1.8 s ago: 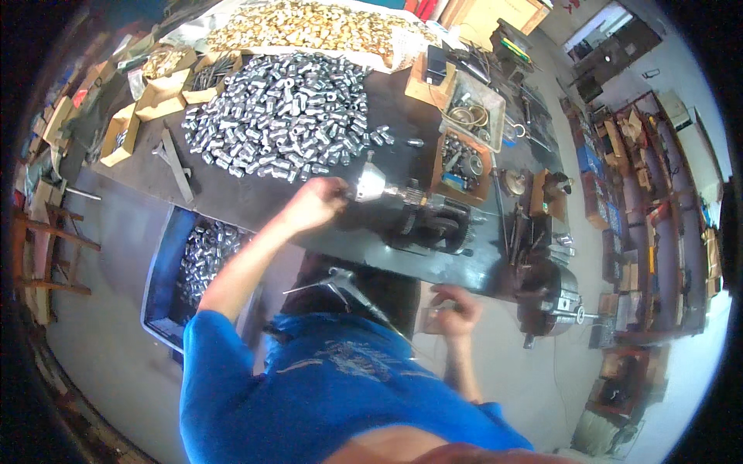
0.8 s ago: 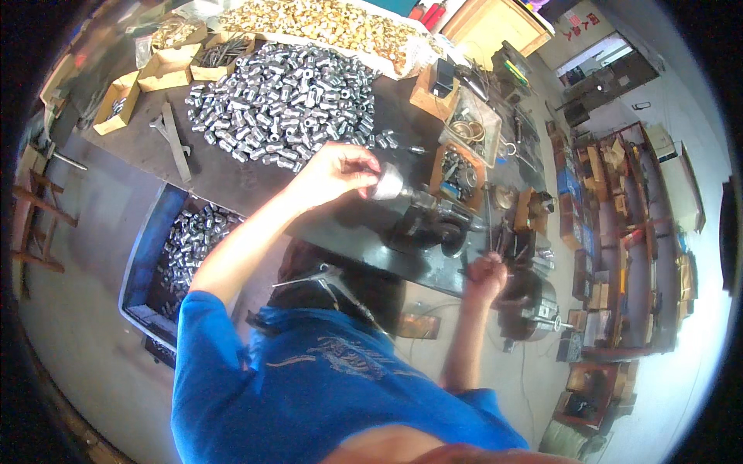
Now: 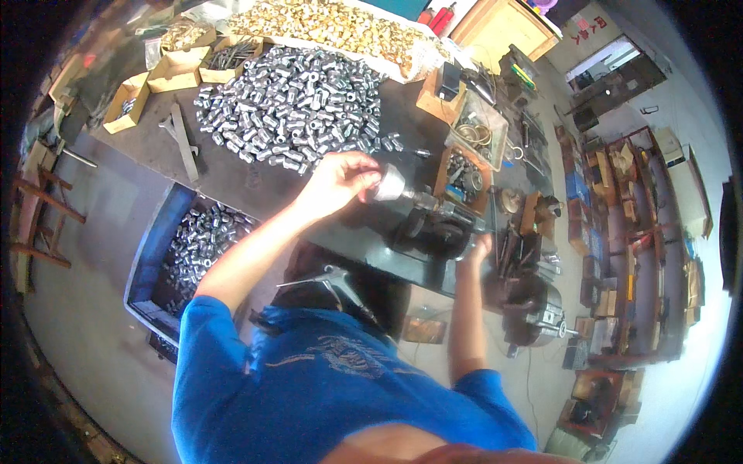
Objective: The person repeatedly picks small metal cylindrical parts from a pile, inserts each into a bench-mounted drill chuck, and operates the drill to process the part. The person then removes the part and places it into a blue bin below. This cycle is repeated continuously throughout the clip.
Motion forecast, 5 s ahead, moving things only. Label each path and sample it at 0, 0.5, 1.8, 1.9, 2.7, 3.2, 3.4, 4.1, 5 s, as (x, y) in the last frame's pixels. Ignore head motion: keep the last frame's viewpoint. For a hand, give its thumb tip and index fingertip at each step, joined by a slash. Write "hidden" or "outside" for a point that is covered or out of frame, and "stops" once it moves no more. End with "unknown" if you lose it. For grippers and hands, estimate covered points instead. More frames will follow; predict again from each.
small silver metal fitting: (374, 181) (369, 178) (340, 184) (341, 183) (337, 183) (340, 186) (251, 205) hidden hidden
hand-cranked drill with silver chuck: (426, 201) (424, 201) (421, 202) (423, 203) (421, 201) (419, 202) (398, 202) (389, 201) (392, 200)
left hand: (378, 177)/(379, 175) (371, 168)/(373, 175) (334, 202)/(339, 167) (341, 205)/(338, 168) (358, 207)/(338, 164) (363, 200)/(344, 168) (266, 216)/(249, 197) (332, 173)/(342, 163) (300, 270)/(313, 246)
right hand: (482, 226)/(475, 221) (517, 251)/(512, 250) (479, 243)/(473, 242) (480, 246)/(474, 244) (480, 249)/(474, 247) (479, 250)/(474, 248) (473, 248)/(469, 244) (469, 252)/(468, 246) (476, 251)/(468, 247)

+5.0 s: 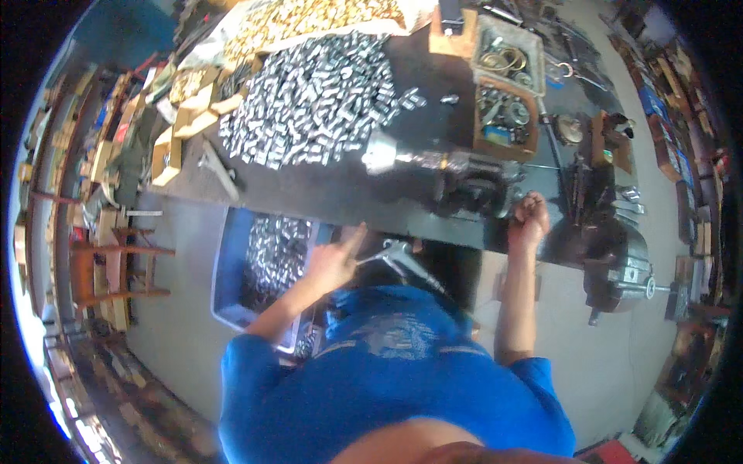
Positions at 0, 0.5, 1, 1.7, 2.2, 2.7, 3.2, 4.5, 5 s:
small silver metal fitting: (449, 100) (449, 100) (449, 100) hidden hidden (350, 162) (355, 153) (361, 155) (363, 154)
hand-cranked drill with silver chuck: (433, 160) (444, 160) (426, 172) (427, 177) (438, 162) (460, 153) (473, 151) (463, 156) (467, 155)
left hand: (351, 255)/(359, 229) (336, 243)/(334, 241) (432, 104)/(430, 82) (430, 109)/(423, 105) (407, 156)/(412, 146) (346, 155)/(353, 150) (370, 153)/(374, 145) (371, 140)/(377, 157) (374, 154)/(378, 146)
right hand: (539, 198)/(530, 194) (542, 199)/(532, 195) (536, 199)/(528, 196) (534, 204)/(529, 198) (533, 205)/(530, 197) (543, 200)/(535, 197) (552, 203)/(542, 204) (563, 203)/(552, 208) (571, 139)/(563, 137)

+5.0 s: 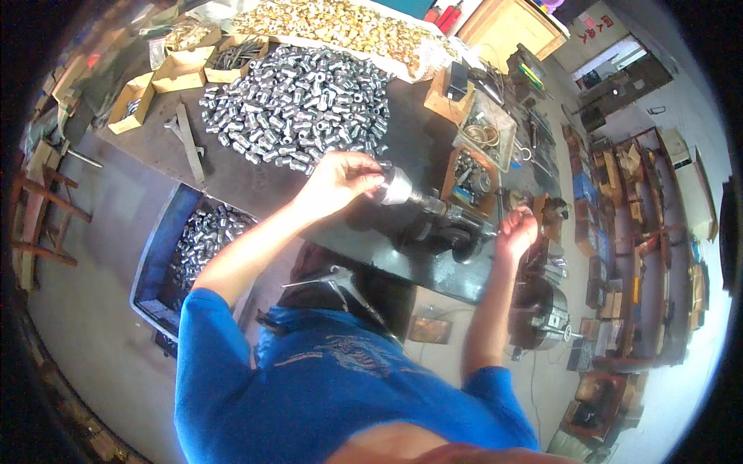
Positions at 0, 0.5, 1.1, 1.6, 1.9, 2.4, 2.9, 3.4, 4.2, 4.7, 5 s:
small silver metal fitting: (381, 181) (379, 183) hidden hidden hidden hidden (379, 184) (344, 192) (348, 208) stops
left hand: (379, 183)/(383, 177) (381, 179)/(384, 180) (384, 170)/(372, 189) (387, 175)/(376, 191) (389, 173)/(381, 188) (383, 172)/(377, 189) (369, 175)/(374, 179) (331, 206)/(345, 176) (326, 215)/(352, 183) (335, 218)/(352, 188) (354, 232)/(345, 196)
right hand: (523, 212)/(518, 210) (486, 240)/(481, 240) (490, 230)/(482, 224) (488, 251)/(483, 253) (501, 261)/(492, 262) (496, 211)/(487, 212) (503, 262)/(492, 264) (486, 244)/(481, 241) stops

